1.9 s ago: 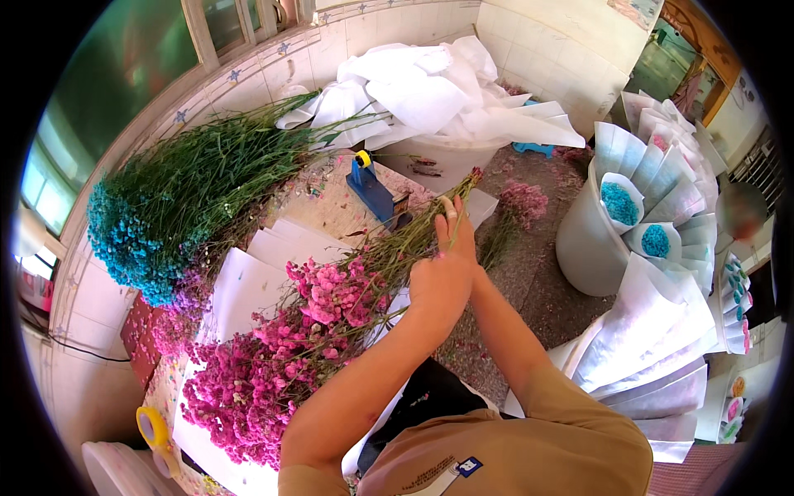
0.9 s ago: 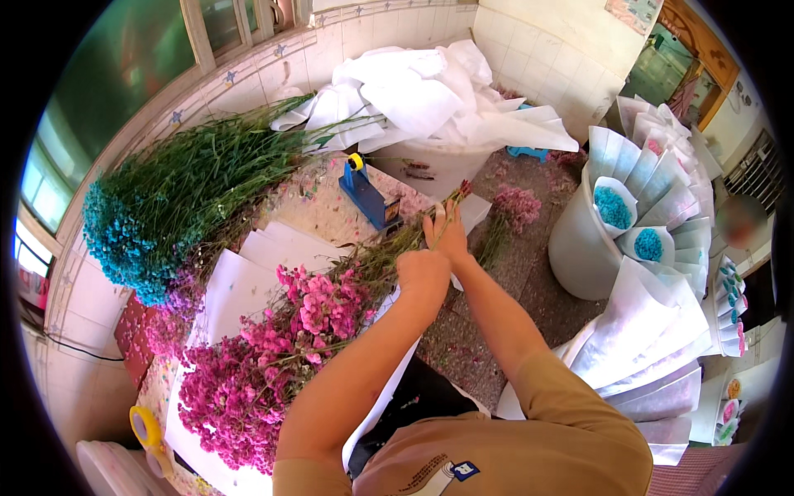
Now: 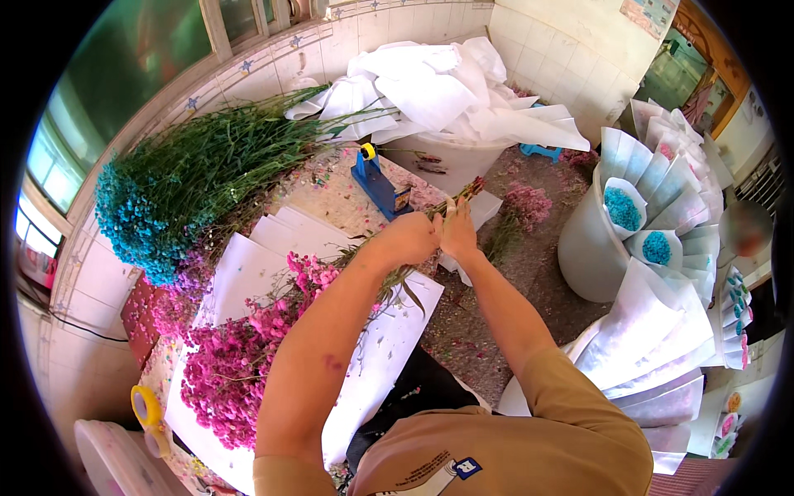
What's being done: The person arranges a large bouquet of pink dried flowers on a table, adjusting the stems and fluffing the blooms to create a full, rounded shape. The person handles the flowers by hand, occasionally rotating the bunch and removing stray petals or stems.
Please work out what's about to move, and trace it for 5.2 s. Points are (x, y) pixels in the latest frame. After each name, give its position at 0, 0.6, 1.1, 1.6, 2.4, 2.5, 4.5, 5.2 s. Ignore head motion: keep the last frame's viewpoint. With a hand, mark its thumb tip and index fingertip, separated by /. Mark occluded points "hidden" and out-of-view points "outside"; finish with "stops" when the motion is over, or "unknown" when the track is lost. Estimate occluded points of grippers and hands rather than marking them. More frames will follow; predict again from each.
large pink dried flower bouquet: (298, 316) (294, 312) (297, 305) (295, 304) (309, 305) (309, 305) (319, 354) (295, 329)
white flower sprig: hidden hidden hidden hidden hidden hidden (308, 374) (296, 354)
left hand: (433, 240)/(422, 252) (433, 250)/(430, 240) (416, 249)/(412, 245) (394, 247)/(391, 242) (429, 259)/(424, 255) (431, 261)/(426, 258) (256, 60)/(250, 45) (288, 344)/(290, 340)
right hand: (436, 215)/(451, 201) (438, 214)/(454, 197) (425, 229)/(424, 238) (415, 232)/(411, 236) (430, 210)/(444, 196) (431, 209)/(445, 197) (442, 216)/(448, 201) (398, 254)/(394, 231)

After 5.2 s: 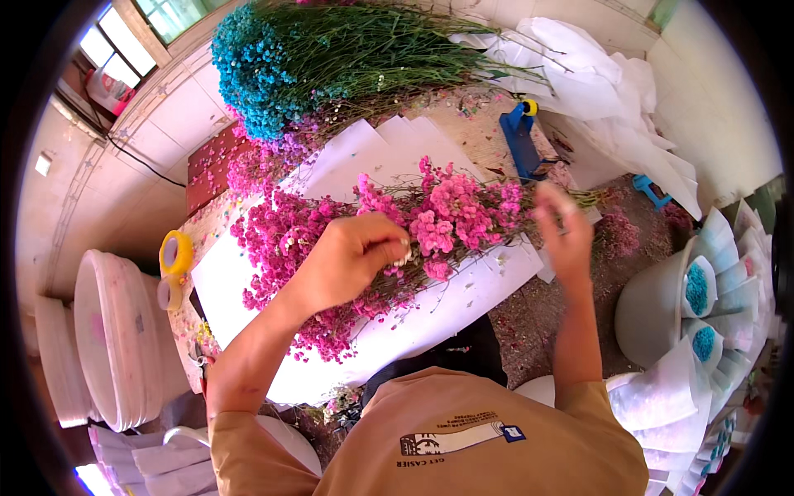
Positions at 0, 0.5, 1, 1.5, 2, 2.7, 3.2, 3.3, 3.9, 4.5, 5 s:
large pink dried flower bouquet: (397, 236) (388, 244) (401, 240) (415, 230) (421, 226) (373, 231) (385, 239) (377, 243) (347, 252) (337, 287) (356, 297)
white flower sprig: (399, 260) (391, 239) (405, 239) (421, 239) (416, 240) (431, 226) (383, 417) (343, 427) hidden hidden hidden
left hand: (403, 246)/(405, 243) (373, 237)/(377, 224) (387, 236)/(390, 230) (420, 251)/(418, 249) (408, 217)/(412, 214) (421, 240)/(427, 243) (370, 421)/(365, 422) (336, 428)/(334, 429) (401, 348)/(403, 314) (354, 350)/(349, 320) (378, 368)/(387, 332)
right hand: (536, 214)/(541, 191) (456, 209)/(455, 197) (480, 251)/(479, 227) (473, 217)/(473, 203) (490, 222)/(491, 212) (533, 197)/(530, 195) (549, 177)/(538, 176) (549, 158)/(536, 156) (299, 161)/(326, 177) (281, 161)/(315, 177) (321, 235)/(340, 224)

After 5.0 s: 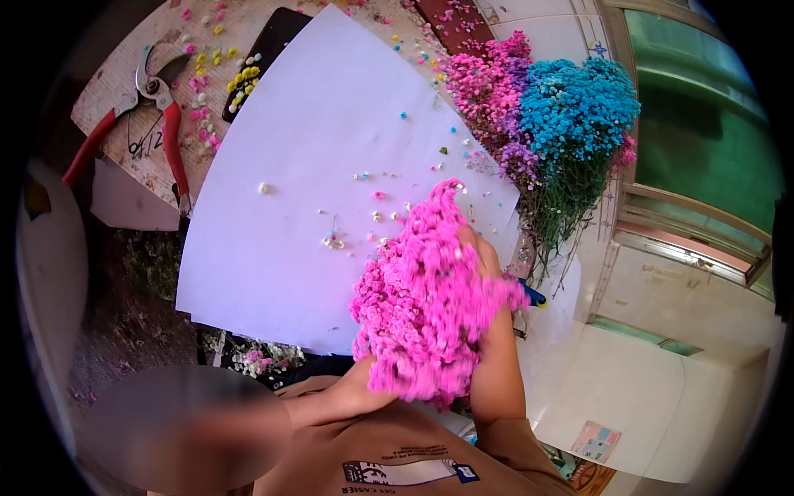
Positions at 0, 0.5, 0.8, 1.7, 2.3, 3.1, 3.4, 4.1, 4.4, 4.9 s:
large pink dried flower bouquet: (428, 304) (429, 301) (422, 302) (422, 307) (422, 307) (433, 312) (442, 313) (443, 313) (433, 310) (435, 311)
left hand: (427, 391)/(425, 355) (413, 349)/(418, 325) (374, 280)/(376, 259) (415, 241)/(416, 233) (412, 248)/(413, 238) (448, 276)/(438, 265) (448, 272)/(448, 261) (447, 275)/(460, 260) (434, 246)/(432, 240) (441, 275)/(434, 267)
right hand: (462, 232)/(453, 227) (429, 344)/(459, 277) (415, 333)/(453, 275) (402, 337)/(453, 283) (400, 338)/(455, 283) (401, 332)/(451, 282) stops

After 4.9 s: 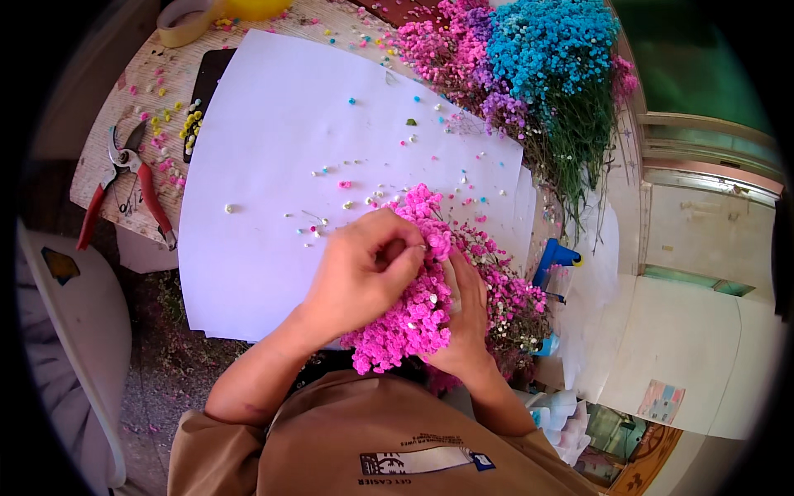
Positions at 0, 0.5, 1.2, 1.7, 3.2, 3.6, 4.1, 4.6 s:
large pink dried flower bouquet: (432, 291) (440, 286) (454, 295) (481, 303) (468, 299) (500, 311) (450, 295) (489, 290)
left hand: (419, 252)/(410, 245) (420, 294)/(419, 288) (378, 322)/(384, 322) (481, 326)/(485, 320) (514, 358)/(518, 356) (371, 427)/(385, 419) (397, 376)/(396, 348) (415, 396)/(429, 375)
right hand: (400, 316)/(443, 255) (402, 310)/(442, 254) (405, 320)/(437, 252) (396, 301)/(426, 253) (390, 301)/(425, 250) (446, 359)/(516, 256) (487, 313)/(493, 249) (476, 364)/(520, 310)

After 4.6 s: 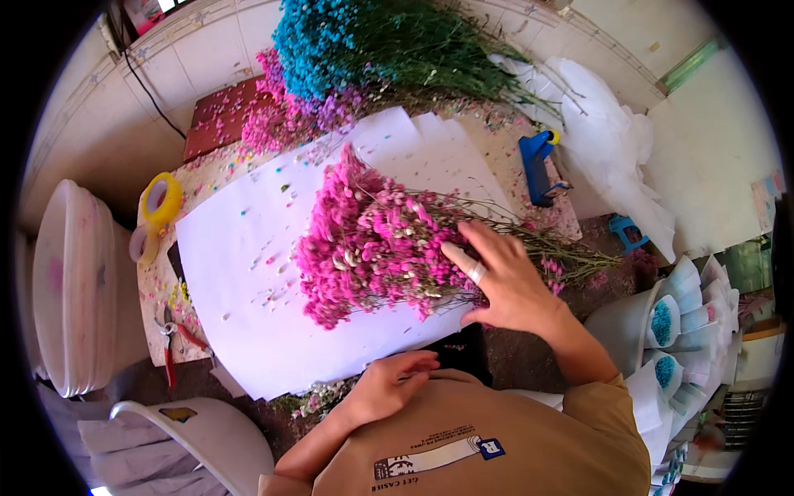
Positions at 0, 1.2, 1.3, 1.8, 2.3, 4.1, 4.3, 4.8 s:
large pink dried flower bouquet: (409, 250) (453, 274) (450, 273) (440, 268) (428, 266) (435, 255) (430, 264) (438, 269)
left hand: (421, 377)/(430, 351) (451, 264)/(449, 256) (444, 265)/(451, 246) (437, 274)/(436, 271) (420, 282)/(414, 261) (433, 239)/(431, 234) (363, 235)/(366, 240) (434, 262)/(435, 262)
right hand: (468, 319)/(448, 246) (483, 274)/(492, 237) (473, 271)/(487, 224) (467, 277)/(480, 232) (452, 260)/(452, 235) (460, 229)/(483, 180) (460, 248)/(482, 204) (475, 286)/(481, 263)

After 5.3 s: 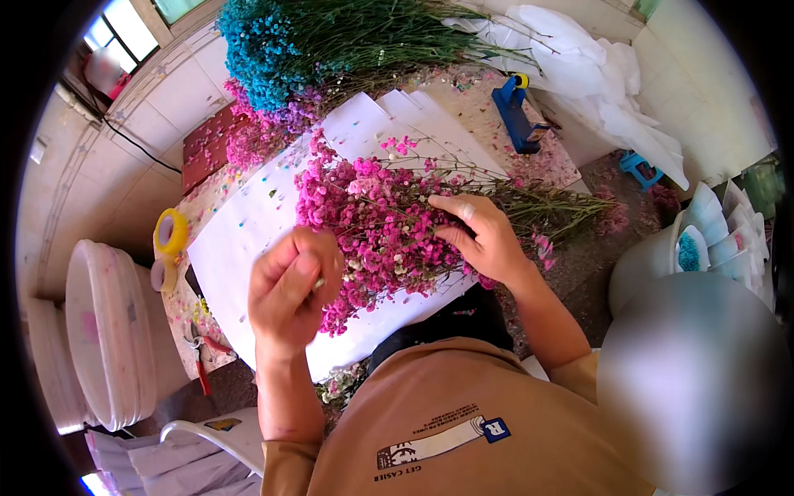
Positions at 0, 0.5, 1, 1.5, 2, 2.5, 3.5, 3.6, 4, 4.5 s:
large pink dried flower bouquet: (407, 229) (377, 227) (376, 233) (375, 227) (371, 230) (369, 227) (364, 230) (364, 229) (368, 223) (370, 223)
small white bud cluster: hidden hidden hidden hidden hidden hidden hidden (353, 257) (350, 251) (365, 308)
left hand: (343, 265)/(338, 273) (434, 301)/(432, 292) (342, 350)/(348, 354) (337, 260)/(345, 263) (308, 297)/(313, 290) (325, 310)/(321, 309) (364, 308)/(365, 284) (367, 315)/(368, 293) (352, 258)/(340, 254) (389, 306)/(392, 316)
right hand: (435, 233)/(434, 202) (451, 221)/(442, 199) (429, 242)/(413, 200) (407, 283)/(385, 251) (402, 282)/(380, 246) (402, 282)/(377, 238) (360, 229)/(322, 183) (361, 207)/(332, 163) (362, 194)/(338, 156) (353, 187)/(341, 147)

